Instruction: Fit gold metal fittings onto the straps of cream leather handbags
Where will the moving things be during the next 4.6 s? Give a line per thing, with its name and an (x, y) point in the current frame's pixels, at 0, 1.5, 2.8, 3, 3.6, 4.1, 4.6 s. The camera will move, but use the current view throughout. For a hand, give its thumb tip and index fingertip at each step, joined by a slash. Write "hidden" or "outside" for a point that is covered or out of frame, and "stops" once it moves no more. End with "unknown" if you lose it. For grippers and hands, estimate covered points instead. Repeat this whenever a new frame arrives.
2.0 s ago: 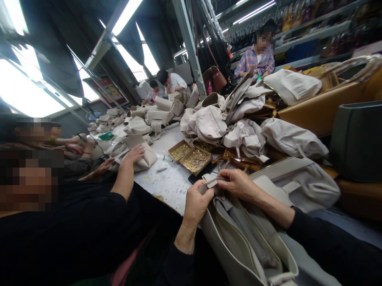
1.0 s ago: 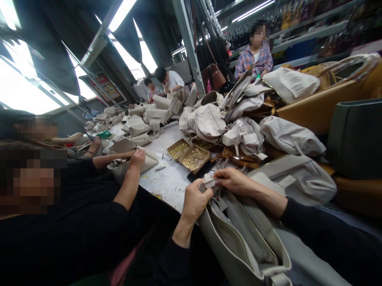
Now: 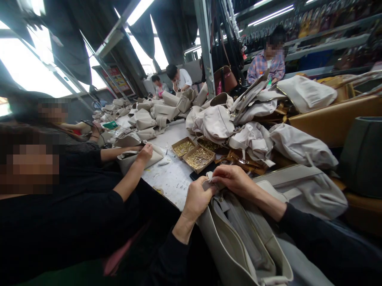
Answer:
cream leather handbag: (245, 238) (247, 234) (230, 234) (232, 231) (235, 229) (237, 229) (242, 226)
left hand: (214, 187)/(214, 185) (213, 180)/(212, 182) (202, 190)/(207, 185) (208, 189)/(210, 184) (209, 189)/(214, 187) (209, 183)/(212, 184) (211, 181)/(214, 185)

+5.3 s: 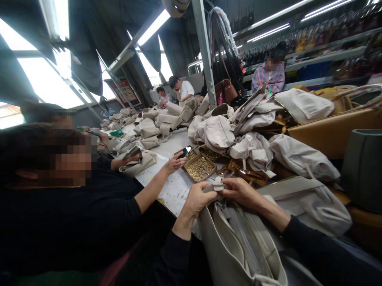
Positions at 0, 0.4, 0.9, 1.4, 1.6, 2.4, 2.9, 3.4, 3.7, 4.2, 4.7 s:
cream leather handbag: (240, 242) (239, 242) (240, 244) (237, 247) (237, 249) (236, 254) (232, 245) (233, 230) (230, 223) (228, 220) (224, 220)
left hand: (216, 195)/(218, 189) (216, 194)/(216, 188) (216, 195)/(217, 190) (216, 199)/(217, 194) (215, 201)/(216, 196) (215, 213)/(220, 210) (218, 215)/(223, 211) (217, 216)/(221, 213) stops
right hand: (224, 193)/(224, 195) (225, 193)/(219, 190) (226, 195)/(223, 192) (224, 198)/(222, 195) (224, 200)/(219, 197) (230, 218)/(221, 217) (231, 213)/(224, 216) (209, 169)/(211, 170) (206, 171)/(207, 168) (206, 173)/(208, 170) (205, 173)/(206, 171)

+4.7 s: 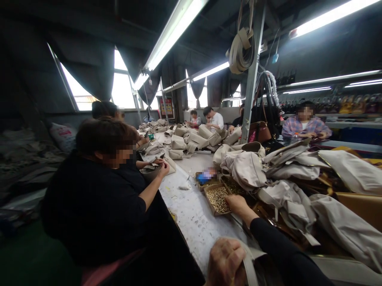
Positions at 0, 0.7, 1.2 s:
cream leather handbag: (254, 269) outside outside
small gold metal fitting: hidden (228, 205) (245, 241)
right hand: (225, 204)/(227, 203) (227, 206)/(228, 208) (247, 245)/(247, 242)

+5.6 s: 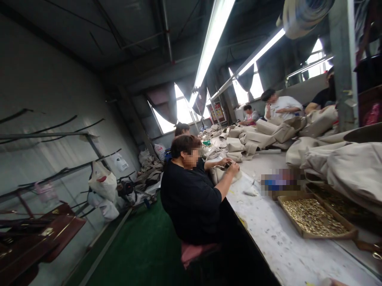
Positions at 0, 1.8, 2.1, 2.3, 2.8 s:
cream leather handbag: hidden (360, 269) (309, 206) (290, 183) (262, 148)

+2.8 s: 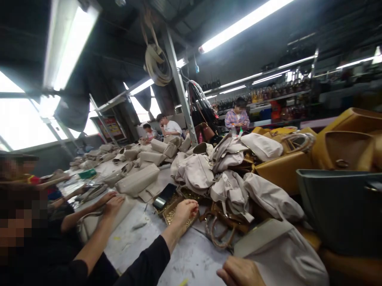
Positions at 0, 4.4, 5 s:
cream leather handbag: hidden (147, 177) outside
left hand: (197, 205)/(197, 204) (120, 133)/(125, 143) outside

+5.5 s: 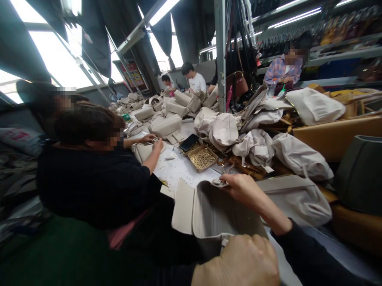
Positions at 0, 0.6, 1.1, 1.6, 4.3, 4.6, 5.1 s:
cream leather handbag: (218, 216) (225, 222) (222, 219) (219, 214) (214, 210) (220, 220) (218, 222)
cream fabric zippered bag lining: (295, 200) (295, 200) (295, 200) (295, 200) (216, 199) (219, 219) (220, 219)
left hand: (265, 257)/(263, 254) (193, 171)/(193, 164) (221, 177)/(224, 172) (214, 174)/(214, 171) (211, 172)/(213, 168) (210, 174)/(212, 168) (210, 176)/(209, 166)
right hand: (225, 186)/(221, 183) (224, 181)/(221, 179) (223, 178)/(223, 174) (290, 162)/(294, 164) (200, 255)/(207, 254) (217, 211)/(219, 217) (220, 184)/(218, 187)

